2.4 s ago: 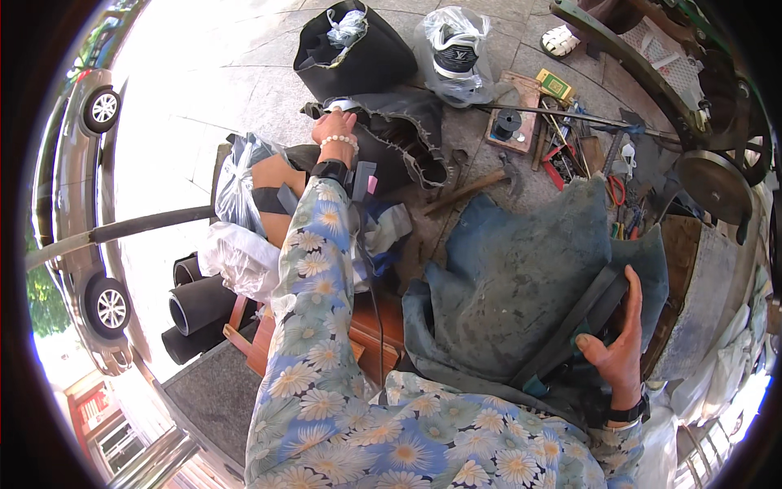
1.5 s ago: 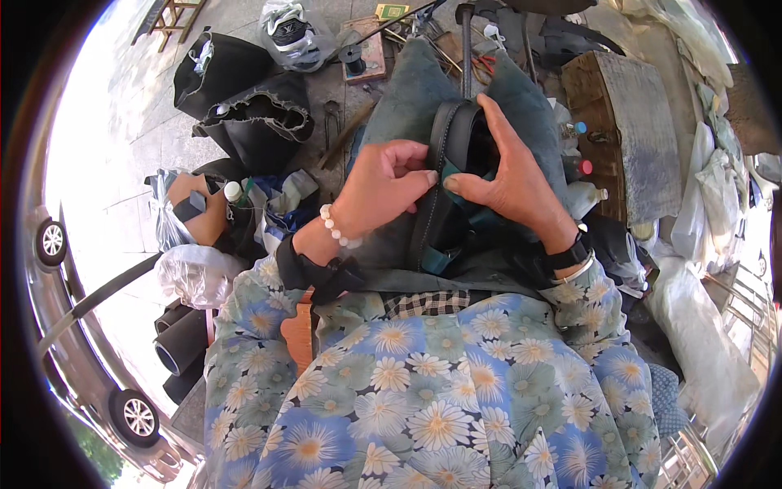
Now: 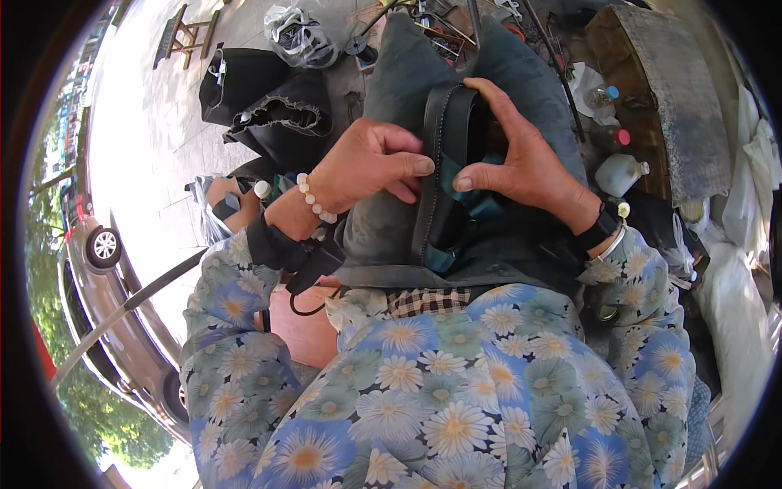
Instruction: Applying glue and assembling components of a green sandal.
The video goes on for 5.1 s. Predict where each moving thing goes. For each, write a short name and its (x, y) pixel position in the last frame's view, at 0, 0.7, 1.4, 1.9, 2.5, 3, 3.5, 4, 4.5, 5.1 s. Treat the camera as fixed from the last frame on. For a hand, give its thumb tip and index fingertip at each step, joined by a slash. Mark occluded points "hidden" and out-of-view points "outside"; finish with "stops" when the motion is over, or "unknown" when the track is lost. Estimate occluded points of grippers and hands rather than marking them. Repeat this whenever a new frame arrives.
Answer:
left hand: (430, 165)/(426, 167) (427, 161)/(421, 167) (428, 157)/(423, 167) (427, 163)/(410, 175) (425, 167)/(416, 179) (415, 172)/(428, 170) (411, 175)/(425, 167) (416, 173)/(419, 170) (422, 173)/(421, 171) (423, 164)/(419, 174)

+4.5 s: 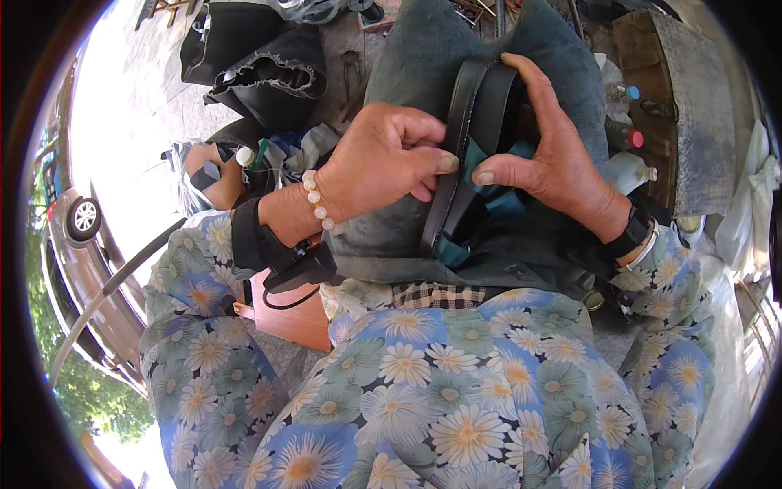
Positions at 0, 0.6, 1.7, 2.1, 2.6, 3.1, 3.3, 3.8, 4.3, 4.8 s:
black sandal with green straps: (473, 161) (476, 165) (469, 164) (464, 164) (466, 166) (462, 157) (462, 166) (458, 156) (464, 163) (461, 161)
left hand: (447, 161)/(445, 157) (453, 153)/(445, 162) (448, 136)/(441, 153) (449, 133)/(437, 154) (444, 142)/(439, 150) (442, 138)/(439, 145) (441, 152)/(440, 150) (437, 161)/(436, 146) (447, 149)/(436, 153) (443, 140)/(435, 151)

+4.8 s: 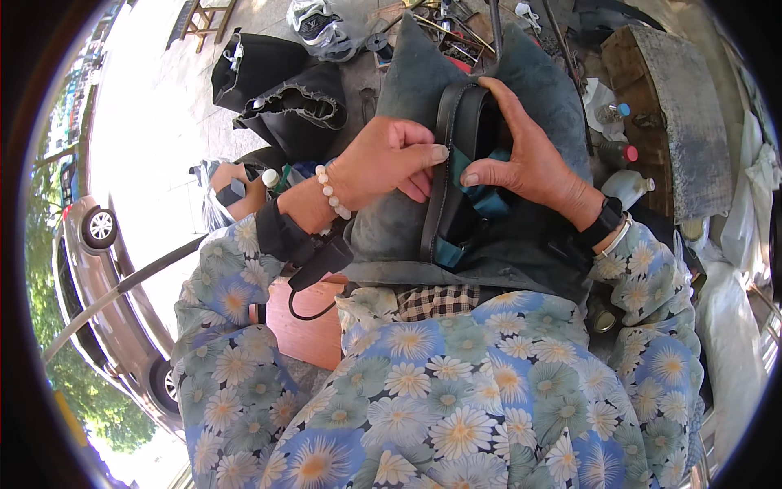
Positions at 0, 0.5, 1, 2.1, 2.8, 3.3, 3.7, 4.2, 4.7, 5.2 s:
left hand: (444, 156)/(438, 166) (444, 144)/(438, 157) (446, 142)/(440, 160) (437, 163)/(438, 164) (438, 163)/(433, 167) (435, 160)/(431, 164) (435, 153)/(431, 162) (435, 155)/(433, 165) (432, 157)/(438, 150) (433, 165)/(435, 152)

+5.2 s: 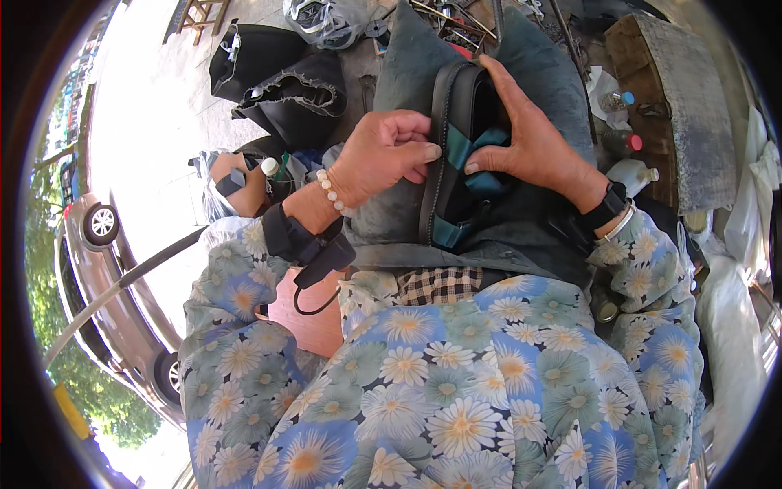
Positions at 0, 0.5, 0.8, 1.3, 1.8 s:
black sandal with green straps: (458, 156) (456, 156) (458, 158) (458, 157) (518, 167)
left hand: (436, 149)/(438, 137) (433, 147)/(433, 143) (434, 141)/(433, 146) (433, 137)/(437, 141) (451, 167)/(470, 140)
right hand: (469, 167)/(482, 56) (467, 169)/(484, 57) (469, 177)/(485, 61) (471, 159)/(485, 56) (581, 140)/(558, 77)

